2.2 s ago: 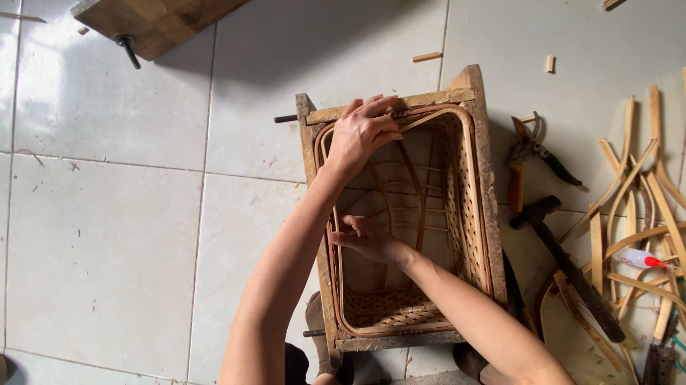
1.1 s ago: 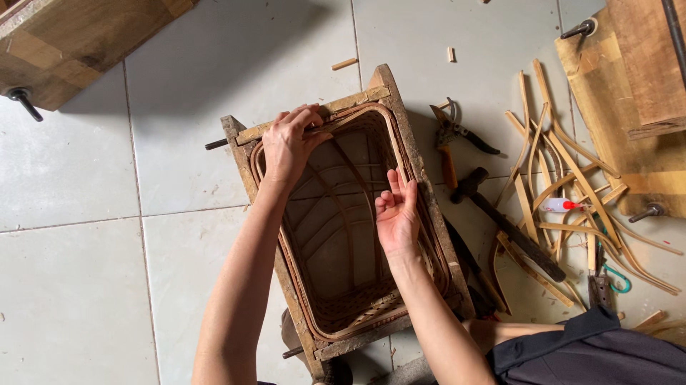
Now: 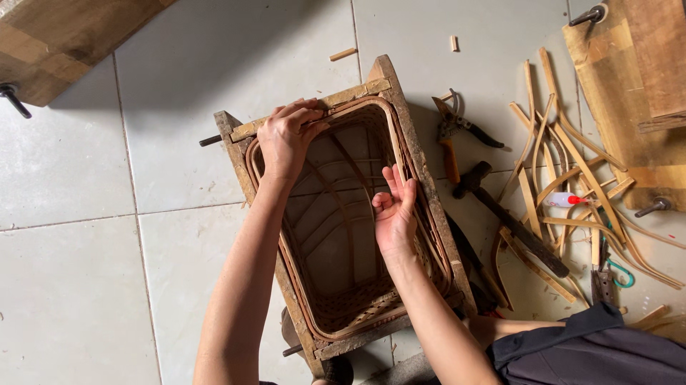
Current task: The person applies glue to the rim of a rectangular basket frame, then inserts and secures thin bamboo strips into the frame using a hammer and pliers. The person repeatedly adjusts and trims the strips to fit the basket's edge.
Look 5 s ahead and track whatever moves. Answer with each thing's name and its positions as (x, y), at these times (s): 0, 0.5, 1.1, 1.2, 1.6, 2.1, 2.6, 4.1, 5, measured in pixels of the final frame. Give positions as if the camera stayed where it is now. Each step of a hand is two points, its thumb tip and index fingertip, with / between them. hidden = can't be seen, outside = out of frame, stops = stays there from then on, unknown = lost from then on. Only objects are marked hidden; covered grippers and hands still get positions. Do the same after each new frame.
thin bamboo strip: (534, 118) (534, 118) (534, 118) (534, 118) (537, 122) (478, 153) (393, 199) (384, 210) (384, 210)
left hand: (323, 123)/(318, 113) (322, 120)/(318, 111) (314, 127)/(313, 114) (311, 128)/(309, 118) (303, 127)/(301, 124) (315, 121)/(310, 117) (319, 120)/(315, 114) (301, 129)/(304, 123) (289, 126)/(288, 117)
right hand: (414, 181)/(393, 166) (403, 178)/(375, 165) (325, 119)/(320, 96) (331, 118)/(324, 92) (515, 96)/(527, 72) (507, 51)/(502, 48) (358, 109)/(355, 125) (407, 96)/(406, 85) outside

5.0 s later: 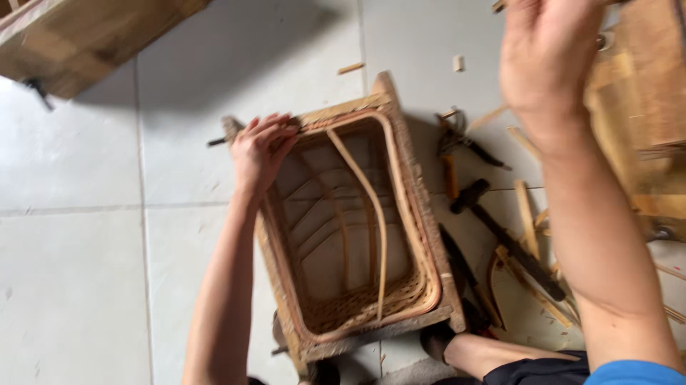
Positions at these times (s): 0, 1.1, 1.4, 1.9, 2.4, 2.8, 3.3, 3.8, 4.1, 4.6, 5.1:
red-handled pliers: (485, 335) (485, 335) (485, 335) (485, 335) (485, 335) (485, 335) (494, 347) (495, 348) (511, 268) (373, 165) (379, 158)
left hand: (294, 135)/(294, 127) (299, 130)/(300, 124) (297, 132)/(299, 123) (283, 148)/(297, 124) (311, 136)/(316, 122) (309, 158)/(313, 133) (306, 164)/(309, 141) (290, 147)/(313, 135) (286, 137)/(319, 125) (295, 140)/(320, 122) (299, 136)/(323, 121)
right hand: outside/(531, 18) (317, 159)/(319, 153) (323, 165)/(317, 154) (347, 164)/(338, 132) (473, 183)/(478, 171) (478, 235)/(472, 223) (485, 352)/(492, 328) (479, 363)/(475, 340) (499, 293)/(478, 265) (374, 182)/(388, 177) (380, 177)/(392, 176)

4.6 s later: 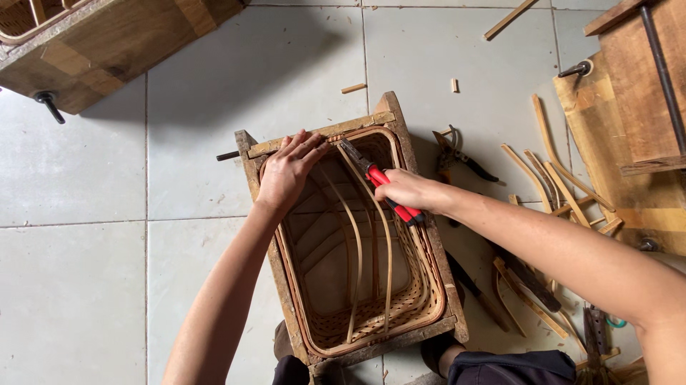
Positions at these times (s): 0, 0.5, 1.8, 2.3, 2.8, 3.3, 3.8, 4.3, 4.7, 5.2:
red-handled pliers: (379, 180) (384, 173) (377, 169) (381, 171) (323, 187) (307, 193) (304, 185) (305, 183) (306, 185) (402, 193)
left hand: (302, 157)/(326, 140) (305, 153)/(328, 139) (310, 158)/(329, 140) (296, 154)/(321, 137) (290, 230)/(259, 198) (273, 187)/(257, 170) (274, 174)/(258, 161) (274, 175)/(259, 162) (271, 173)/(259, 159) (327, 142)/(337, 127)
right hand: (378, 196)/(391, 192) (384, 191)/(395, 191) (378, 183)/(384, 183) (384, 185)/(388, 186) (331, 204)/(344, 199) (315, 205)/(327, 205) (315, 197)/(329, 198) (315, 194)/(323, 190) (309, 197)/(320, 195) (389, 198)/(395, 197)

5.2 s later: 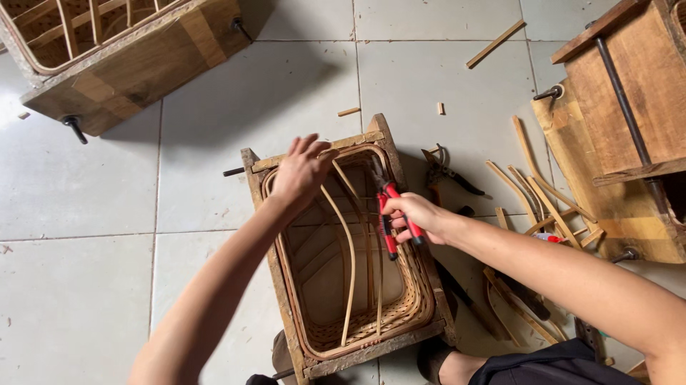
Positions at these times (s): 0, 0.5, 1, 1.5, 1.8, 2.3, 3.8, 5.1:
woven basket in wooden frame: (348, 251) (348, 251) (348, 251) (343, 245) (317, 232) (292, 225) (287, 224) (270, 195)
red-handled pliers: (390, 203) (484, 268) (478, 317) (464, 319) (472, 267) (270, 270) (266, 279) (360, 106)
left hand: (324, 160)/(334, 146) (262, 250)/(289, 229) (291, 337)/(266, 293) (309, 346)/(283, 322) (250, 304)/(233, 266) (239, 307)/(218, 281) (240, 302)/(220, 279) (171, 252)/(185, 248)
right hand: (382, 210)/(387, 209) (484, 282)/(468, 266) (476, 325)/(473, 317) (466, 337)/(455, 322) (463, 283)/(449, 269) (289, 265)/(279, 254) (280, 278)/(285, 271) (365, 117)/(371, 111)

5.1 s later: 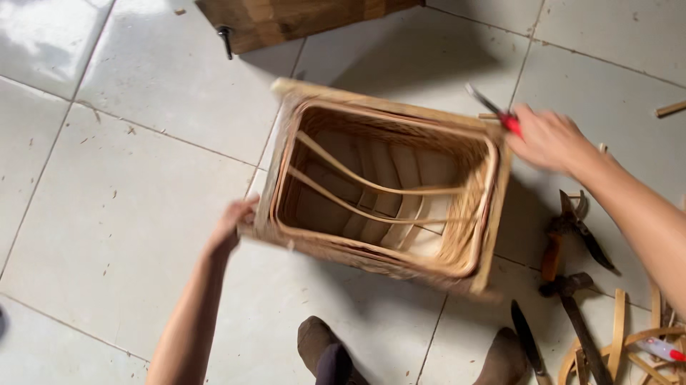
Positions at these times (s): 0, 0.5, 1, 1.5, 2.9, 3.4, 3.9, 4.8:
woven basket in wooden frame: (382, 187) (398, 203) stops
red-handled pliers: (512, 124) (404, 184) (319, 163) (312, 169) (316, 172) (319, 168) (314, 170) (311, 168)
left hand: (263, 200)/(273, 199) (290, 175)/(242, 146) (290, 181)/(251, 154) (291, 180)/(252, 154) (294, 185)/(254, 155) stops
right hand: (514, 138)/(523, 134) (426, 203)/(424, 193) (350, 170)/(355, 173) (331, 187)/(346, 184) (354, 193)/(354, 188) (346, 184)/(348, 176) (344, 183)/(344, 175) (335, 184)/(343, 178)

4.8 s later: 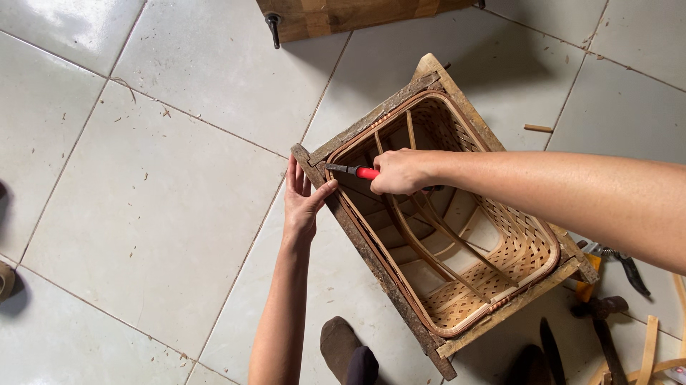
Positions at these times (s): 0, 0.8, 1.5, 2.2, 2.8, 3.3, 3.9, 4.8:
woven basket in wooden frame: (442, 214) (443, 212) (441, 213) (442, 214) (429, 215) (410, 217) (430, 211) (469, 267)
red-handled pliers: (372, 174) (372, 179) (372, 178) (377, 180) outside outside stops
dark-bladed knife with wooden handle: (555, 361) (555, 361) (555, 361) (555, 361) (555, 361) (555, 361) outside outside
left hand: (334, 185)/(294, 151) (340, 190)/(295, 151) (338, 188)/(295, 151) (333, 188)/(294, 155) (361, 275)/(388, 236) (347, 278)/(372, 236) (391, 283)/(393, 255) (475, 347)/(479, 338)
right hand: (380, 189)/(385, 182) (394, 198)/(390, 187) (393, 189)/(387, 176) (392, 193)/(386, 178) outside outside/(527, 375) (525, 285)/(513, 261) (550, 375)/(551, 356)

